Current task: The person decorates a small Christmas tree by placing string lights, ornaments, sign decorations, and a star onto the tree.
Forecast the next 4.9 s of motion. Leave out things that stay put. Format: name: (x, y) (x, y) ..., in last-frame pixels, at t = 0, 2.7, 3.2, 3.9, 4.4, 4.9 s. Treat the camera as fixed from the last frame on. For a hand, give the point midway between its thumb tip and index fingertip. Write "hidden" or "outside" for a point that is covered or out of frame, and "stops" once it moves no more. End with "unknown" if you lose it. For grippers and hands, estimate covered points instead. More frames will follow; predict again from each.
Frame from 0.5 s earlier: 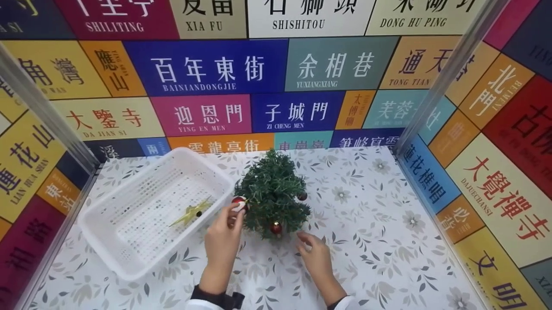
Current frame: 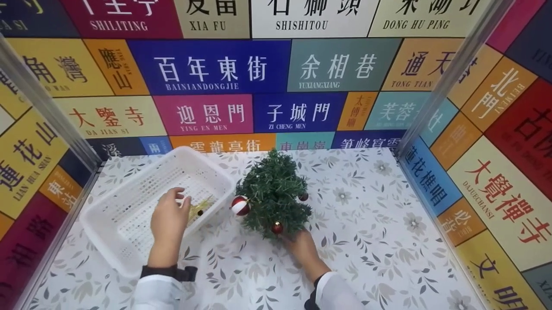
gold star tree topper: (197, 209) (191, 200) (182, 187) (205, 160) (223, 157) (235, 154)
left hand: (194, 191) (188, 202) (184, 194) (210, 174) (225, 171) (236, 168)

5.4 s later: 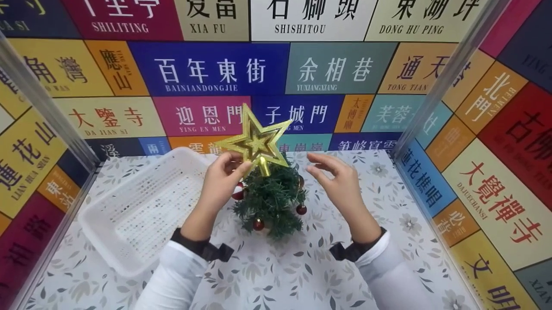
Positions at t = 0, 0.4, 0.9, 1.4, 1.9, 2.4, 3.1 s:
gold star tree topper: (257, 143) (275, 138) (283, 142) (278, 147) (279, 153) (277, 145) (277, 146)
left hand: (253, 157) (270, 149) (274, 149) (271, 155) (270, 159) (270, 155) (270, 155)
right hand: (314, 158) (298, 149) (299, 150) (296, 155) stops

